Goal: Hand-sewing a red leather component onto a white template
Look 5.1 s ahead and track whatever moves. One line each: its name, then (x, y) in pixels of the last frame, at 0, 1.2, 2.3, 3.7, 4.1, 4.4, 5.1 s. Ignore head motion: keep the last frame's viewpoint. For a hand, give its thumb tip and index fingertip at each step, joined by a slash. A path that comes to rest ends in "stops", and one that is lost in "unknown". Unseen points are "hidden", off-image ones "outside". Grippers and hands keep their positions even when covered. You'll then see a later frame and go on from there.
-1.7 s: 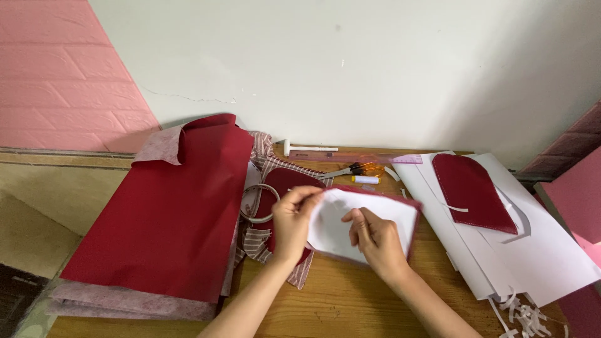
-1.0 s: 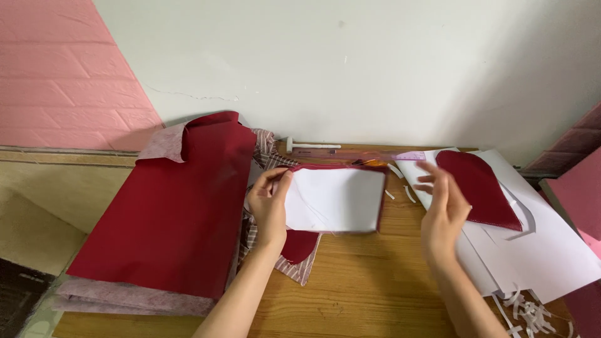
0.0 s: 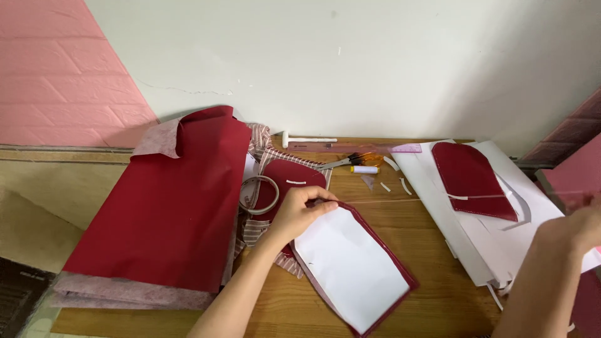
red leather piece with white template: (352, 268) (363, 271) (361, 287) (361, 280) (356, 254) (358, 247) (355, 235)
sewing needle with white thread: (573, 193) (355, 203) (354, 216) hidden (403, 194) (565, 206) (331, 194)
left hand: (336, 206)/(337, 203) (343, 209)/(345, 205) (352, 219)/(353, 217) (347, 211)/(343, 209) (331, 200)/(331, 202) (326, 193)/(327, 191) (331, 194)/(327, 186)
right hand: (586, 192)/(591, 203) (357, 205)/(356, 205) (357, 212)/(356, 217) (350, 218)/(351, 213) (416, 201)/(436, 217) (452, 176)/(454, 176) (336, 201)/(334, 197)

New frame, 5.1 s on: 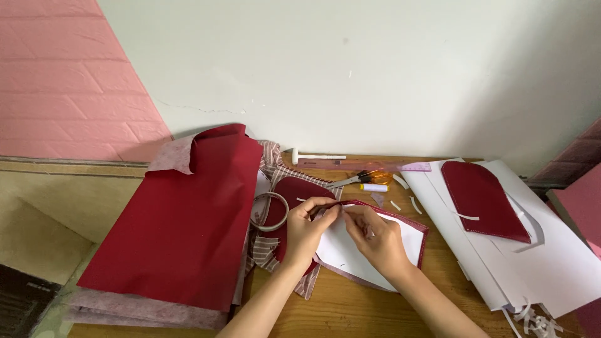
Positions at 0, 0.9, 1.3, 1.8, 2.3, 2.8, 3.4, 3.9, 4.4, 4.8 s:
red leather piece with white template: (366, 252) (371, 251) (363, 248) (371, 251) (368, 260) (379, 297) (371, 288) (359, 270) (369, 281) (367, 286)
sewing needle with white thread: (342, 210) (347, 211) (353, 213) (352, 212) (349, 214) (365, 238) (359, 221) (555, 210) (401, 196) (356, 214)
left hand: (342, 210)/(338, 202) (343, 212)/(341, 207) (349, 218)/(351, 214) (347, 213)/(351, 210) (343, 211)/(343, 209) (357, 232)/(358, 228) (354, 223)/(355, 221) (334, 210)/(334, 207) (346, 225)/(347, 217) (350, 224)/(350, 215)
right hand: (347, 217)/(345, 213) (352, 220)/(349, 214) (359, 217)/(357, 216) (354, 218)/(355, 227) (387, 193)/(376, 196) (380, 199)/(376, 201) (372, 203)/(370, 209) (560, 212)/(567, 210) (404, 192)/(402, 191) (361, 215)/(360, 211)

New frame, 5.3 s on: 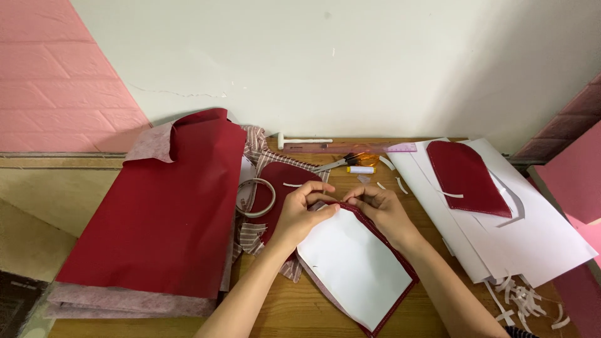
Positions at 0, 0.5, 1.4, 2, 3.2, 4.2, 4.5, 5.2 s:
red leather piece with white template: (355, 268) (355, 268) (357, 271) (362, 274) (353, 246) (350, 244) (354, 237) (361, 225)
sewing needle with white thread: (344, 200) (343, 201) (346, 204) (352, 203) hidden (332, 194) (334, 196) (340, 200)
left hand: (339, 211)/(336, 190) (339, 210)/(336, 187) (341, 211)/(337, 191) (345, 211)/(340, 188) (326, 197)/(320, 185) (326, 195)/(324, 188) (328, 197)/(329, 190) (329, 197)/(331, 191)

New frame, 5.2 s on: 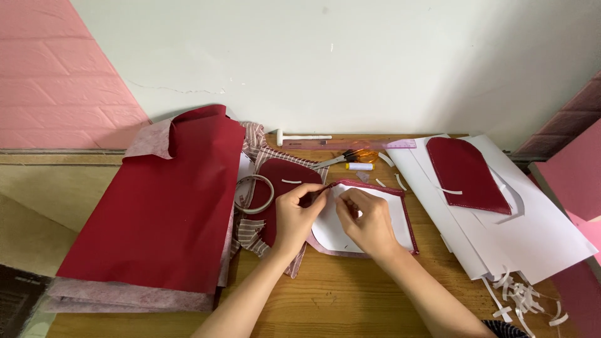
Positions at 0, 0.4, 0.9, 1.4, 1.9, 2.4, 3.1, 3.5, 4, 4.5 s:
red leather piece with white template: (359, 222) (357, 223) (346, 253) (352, 265) (349, 260) (356, 264) (352, 265) (352, 267) (354, 271) (359, 271)
sewing needle with white thread: (338, 196) (335, 194) (328, 193) (426, 162) (570, 183) (356, 188) (343, 197) stops
left hand: (327, 193)/(328, 187) (329, 193)/(331, 187) (322, 189)/(325, 186) (333, 198)/(335, 198) (331, 196)/(333, 197) (334, 203)/(337, 199) (333, 201)/(338, 198) (334, 205)/(338, 202) (337, 206)/(339, 203) (341, 208)/(341, 202)
right hand: (340, 201)/(338, 206) (341, 199)/(338, 201) (344, 189)/(339, 197) (448, 156)/(450, 158) (593, 187)/(586, 186) (357, 185)/(358, 179) (347, 197)/(345, 198) (347, 198)/(344, 202) (345, 202)/(345, 203) (347, 205)/(346, 202)

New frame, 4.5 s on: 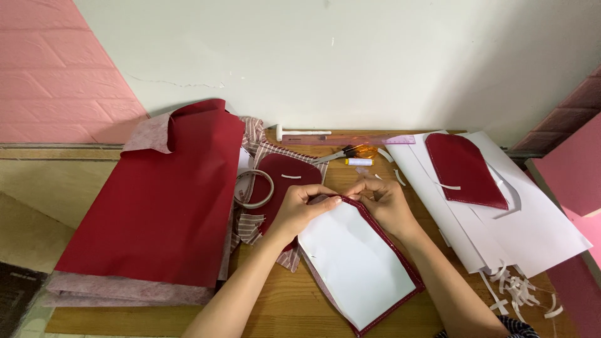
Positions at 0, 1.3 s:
red leather piece with white template: (358, 265) (353, 245)
left hand: (341, 203)/(340, 197) (326, 193)/(326, 188)
right hand: (346, 200)/(345, 197) (526, 173)/(539, 168)

